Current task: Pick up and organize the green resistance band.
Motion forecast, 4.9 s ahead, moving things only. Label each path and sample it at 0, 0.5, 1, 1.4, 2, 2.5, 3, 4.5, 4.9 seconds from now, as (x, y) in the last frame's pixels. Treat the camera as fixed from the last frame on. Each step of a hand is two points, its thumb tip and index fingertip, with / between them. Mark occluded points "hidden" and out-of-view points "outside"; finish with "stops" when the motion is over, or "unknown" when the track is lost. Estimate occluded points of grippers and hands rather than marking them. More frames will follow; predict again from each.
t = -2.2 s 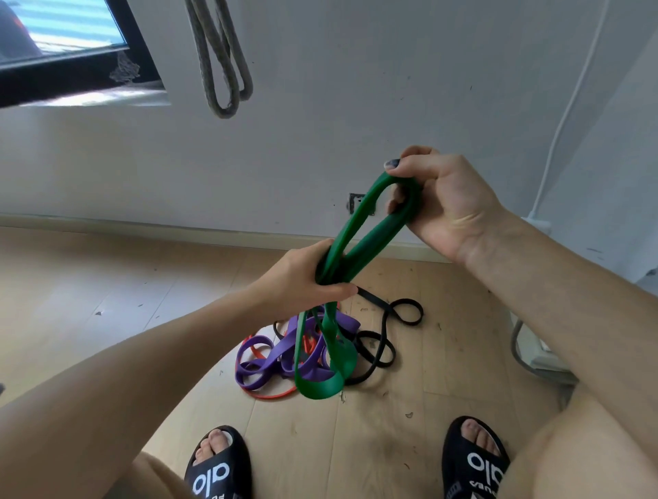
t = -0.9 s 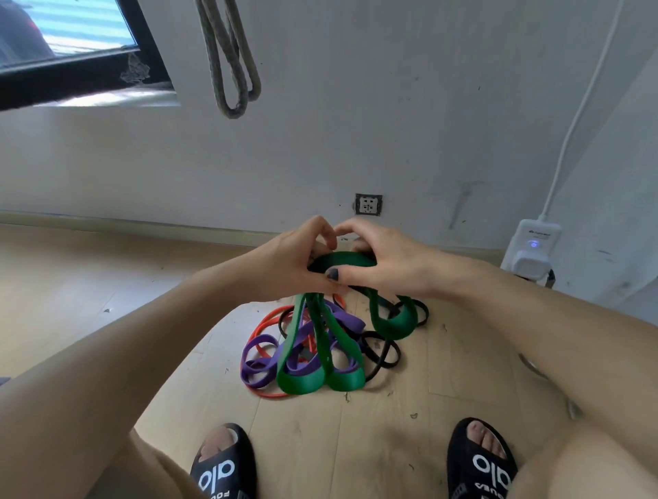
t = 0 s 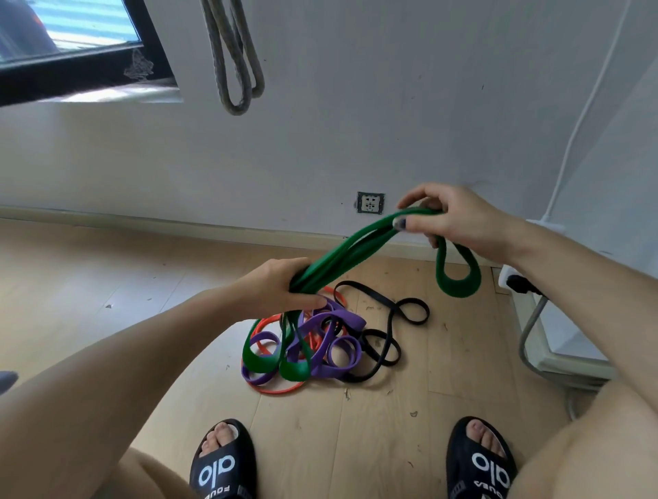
green resistance band: (344, 255) (347, 278) (340, 292) (333, 286) (375, 254) (394, 260) (396, 267) (395, 263) (393, 262)
left hand: (326, 299)/(314, 289) (304, 309)/(283, 293) (267, 319)/(273, 305) (249, 305)/(250, 304) (307, 257)/(310, 245) (340, 256)/(351, 246) (350, 276)/(349, 261) (336, 260)/(341, 251) (335, 274)/(341, 243)
right hand: (395, 224)/(395, 211) (414, 290)/(405, 279) (435, 285)/(426, 289) (439, 283)/(428, 284) (447, 259)/(440, 253) (444, 273)/(438, 271) (445, 278)/(444, 278) (452, 272)/(453, 269) (445, 279)/(448, 264)

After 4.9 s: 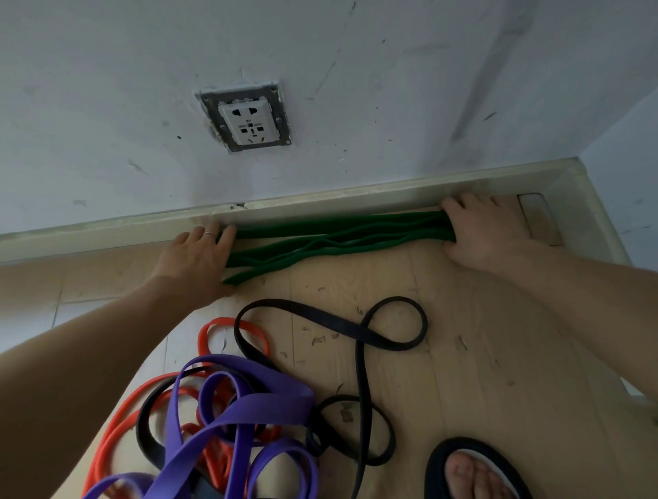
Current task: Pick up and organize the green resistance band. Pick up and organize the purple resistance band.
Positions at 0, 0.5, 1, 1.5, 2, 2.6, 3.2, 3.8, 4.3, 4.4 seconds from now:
green resistance band: (344, 237) (354, 236) (340, 263) stops
purple resistance band: (234, 417) (234, 417) (213, 476) outside hidden hidden hidden hidden hidden hidden
left hand: (239, 286)/(233, 218) (236, 301)/(234, 242) (235, 416)/(231, 390) outside unknown
right hand: (446, 243)/(445, 210) (340, 291)/(341, 271) (256, 442)/(258, 424) outside unknown

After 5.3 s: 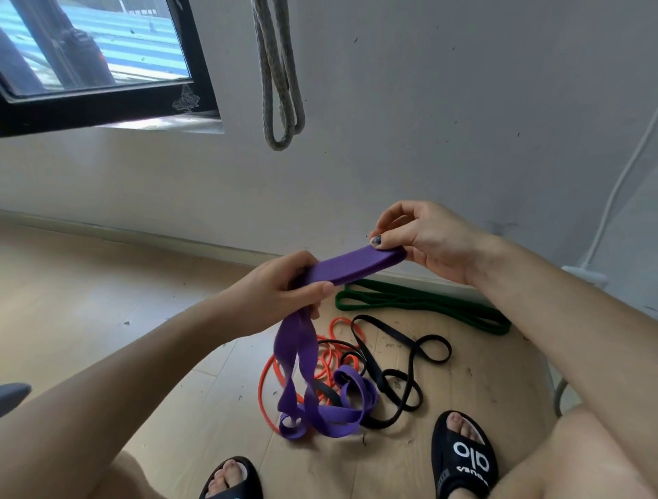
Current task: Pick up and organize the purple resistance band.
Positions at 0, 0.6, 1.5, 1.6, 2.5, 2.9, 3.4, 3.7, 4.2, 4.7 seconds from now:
purple resistance band: (300, 334) (300, 352) (311, 325) (315, 330) (334, 355) (314, 341) (340, 333) (327, 331) (352, 318) (388, 291)
left hand: (332, 286)/(328, 281) (349, 295)/(347, 283) (342, 269)/(330, 285) (338, 281)/(327, 288) (348, 290)/(361, 274) (363, 301)/(359, 282) (377, 298)/(366, 287) (384, 273)/(364, 290) (368, 304)/(367, 268) (390, 297)/(366, 256)
right hand: (380, 245)/(375, 227) (317, 248)/(325, 274) (365, 220)/(381, 231) (362, 223)/(379, 237) (324, 242)/(334, 247) (342, 227)/(356, 232) (351, 226)/(367, 231) (359, 218)/(375, 226) (375, 211)/(390, 216) (386, 194)/(402, 198)

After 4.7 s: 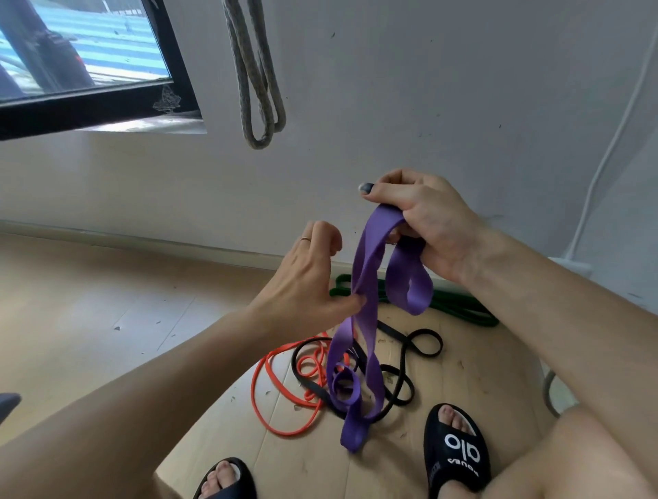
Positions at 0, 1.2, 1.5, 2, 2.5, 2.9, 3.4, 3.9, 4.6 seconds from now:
purple resistance band: (365, 288) (355, 287) (352, 286) (336, 283) (311, 336) (338, 352) (307, 313) (312, 279) (305, 268)
left hand: (368, 294)/(342, 253) (355, 261)/(351, 277) (366, 263)/(346, 246) (355, 259)/(348, 273) (352, 256)/(341, 285) (347, 266)/(349, 291) (347, 280)/(335, 290) (328, 294)/(333, 272) (313, 297)/(328, 267)
right hand: (359, 190)/(375, 194) (367, 174)/(384, 181) (371, 169)/(386, 175) (385, 177)/(399, 182) (381, 224)/(371, 235) (306, 234)/(328, 264) (344, 197)/(364, 202) (377, 173)/(394, 182) (377, 209)/(391, 225)

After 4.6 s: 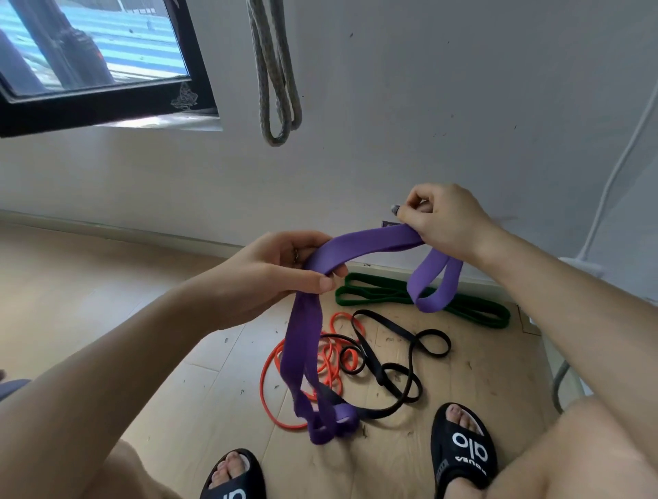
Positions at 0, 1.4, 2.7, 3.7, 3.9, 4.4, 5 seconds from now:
purple resistance band: (324, 262) (335, 267) (332, 269) (358, 243) (356, 238) (340, 259) (356, 228)
left hand: (334, 289)/(347, 261) (342, 291)/(338, 284) (346, 283)/(349, 259) (333, 280)/(319, 275) (329, 267)/(318, 268) (339, 275)/(328, 267) (337, 276)/(302, 273)
right hand: (394, 207)/(407, 223) (359, 188)/(381, 202) (318, 247)/(344, 278) (400, 204)/(411, 197) (392, 217)/(405, 215) (324, 242)/(348, 266) (352, 199)/(386, 225)

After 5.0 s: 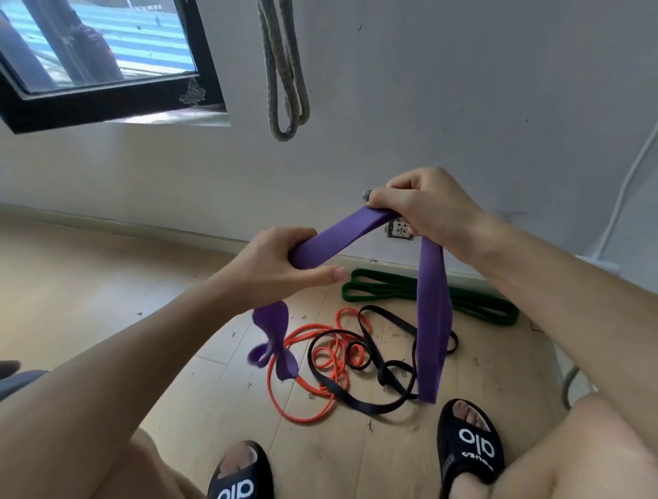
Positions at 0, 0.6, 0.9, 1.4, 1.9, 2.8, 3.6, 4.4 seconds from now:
purple resistance band: (365, 222) (377, 213) (380, 220) (383, 229) (399, 230) (380, 258) (406, 328) (382, 215)
left hand: (346, 270)/(311, 267) (345, 272)/(321, 268) (331, 276)/(313, 267) (309, 294)/(311, 282) (296, 266)/(314, 252) (300, 264)/(294, 274) (346, 305)/(333, 289) (292, 338)/(304, 308)
right hand: (361, 193)/(395, 219) (387, 185)/(417, 211) (401, 187)/(429, 212) (441, 177)/(448, 190) (448, 193)/(468, 213) (432, 242)/(449, 259) (326, 269)/(355, 291) (384, 194)/(400, 218)

